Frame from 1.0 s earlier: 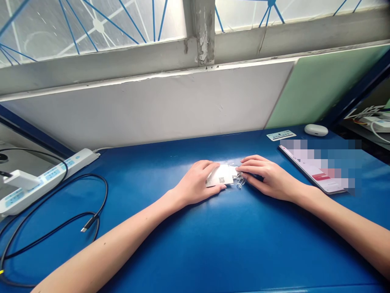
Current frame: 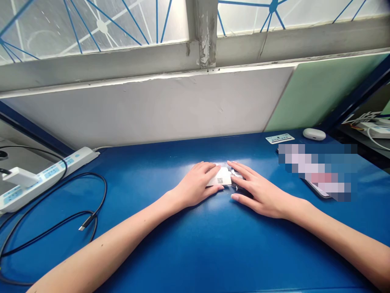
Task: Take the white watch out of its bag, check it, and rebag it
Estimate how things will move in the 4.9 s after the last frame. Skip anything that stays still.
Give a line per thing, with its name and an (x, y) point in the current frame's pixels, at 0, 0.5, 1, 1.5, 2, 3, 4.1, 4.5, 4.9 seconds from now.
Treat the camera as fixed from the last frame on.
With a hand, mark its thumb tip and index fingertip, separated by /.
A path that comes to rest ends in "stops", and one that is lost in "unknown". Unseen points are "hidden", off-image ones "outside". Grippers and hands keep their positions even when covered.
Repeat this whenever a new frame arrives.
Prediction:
right hand: (234, 198)/(229, 185) (243, 174)/(237, 174) (240, 179)/(231, 174) (240, 187)/(225, 173) (239, 183)/(231, 180) (237, 185)/(228, 179) (236, 184)/(227, 178) stops

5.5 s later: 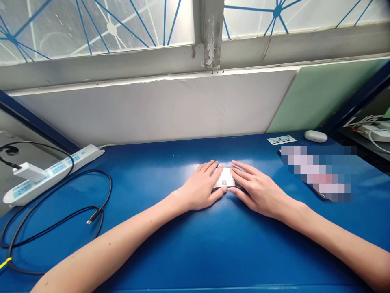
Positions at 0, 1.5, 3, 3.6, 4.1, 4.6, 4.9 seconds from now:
left hand: (227, 190)/(224, 167) (222, 183)/(226, 165) (227, 200)/(220, 161) (225, 199)/(222, 162) (222, 194)/(222, 161) stops
right hand: (232, 188)/(225, 176) (236, 162)/(233, 161) (243, 189)/(233, 158) (242, 194)/(231, 158) stops

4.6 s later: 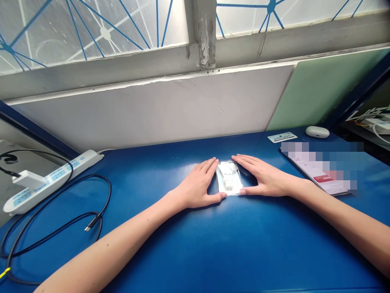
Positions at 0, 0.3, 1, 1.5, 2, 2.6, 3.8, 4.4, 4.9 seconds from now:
clear plastic bag with white label: (229, 178) (229, 178) (229, 178) (229, 179) (223, 171) (224, 175) stops
left hand: (225, 197)/(221, 162) (225, 197)/(219, 162) (226, 198)/(218, 162) (228, 198)/(219, 162) (206, 173)/(210, 162) (206, 170)/(212, 163) (221, 188)/(213, 162) stops
right hand: (241, 194)/(231, 158) (240, 193)/(231, 158) (243, 194)/(233, 157) (243, 194)/(233, 156) (241, 172)/(233, 157) (240, 183)/(231, 158) (244, 185)/(233, 157) stops

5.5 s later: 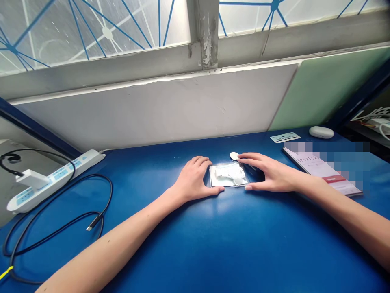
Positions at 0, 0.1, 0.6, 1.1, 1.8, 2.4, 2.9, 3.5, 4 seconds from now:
left hand: (224, 191)/(214, 167) (224, 191)/(215, 166) (221, 182)/(218, 168) (218, 179)/(214, 151) (222, 188)/(218, 165) (222, 188)/(218, 167) (220, 186)/(217, 167) (222, 188)/(219, 167) (224, 187)/(221, 166)
right hand: (249, 189)/(236, 160) (249, 188)/(236, 160) (246, 184)/(233, 166) (244, 166)/(239, 160) (244, 188)/(235, 160) (244, 188)/(234, 160) (242, 189)/(235, 161) (239, 183)/(234, 161) (237, 181)/(229, 167)

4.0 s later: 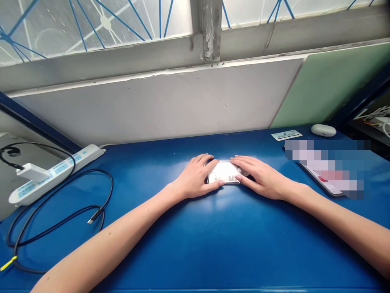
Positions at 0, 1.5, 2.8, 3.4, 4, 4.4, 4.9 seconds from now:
right hand: (237, 177)/(229, 164) (243, 170)/(227, 161) (241, 174)/(234, 169) (239, 177)/(236, 174) (242, 175)/(239, 175) (242, 175)/(237, 170) (245, 172)/(241, 169)

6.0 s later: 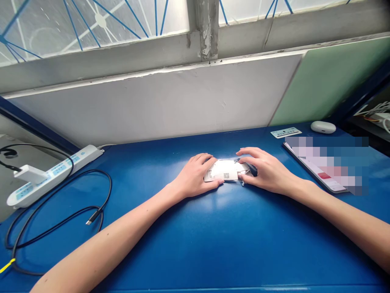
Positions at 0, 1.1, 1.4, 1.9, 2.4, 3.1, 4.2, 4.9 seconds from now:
white watch with round tag: (242, 168) (243, 165) (241, 165) (243, 159) (243, 153) (236, 167) (221, 145) (222, 142)
left hand: (222, 182)/(219, 163) (222, 182)/(218, 164) (222, 182)/(218, 164) (222, 181)/(218, 164) (225, 183)/(219, 159) (227, 178)/(231, 162) (235, 155)/(244, 171) (229, 156)/(240, 167)
right hand: (241, 173)/(238, 167) (246, 168)/(241, 166) (243, 172)/(238, 165) (247, 163)/(245, 160) (247, 160)/(240, 145) (241, 174)/(231, 159) (209, 136)/(199, 141) (215, 126)/(201, 135)

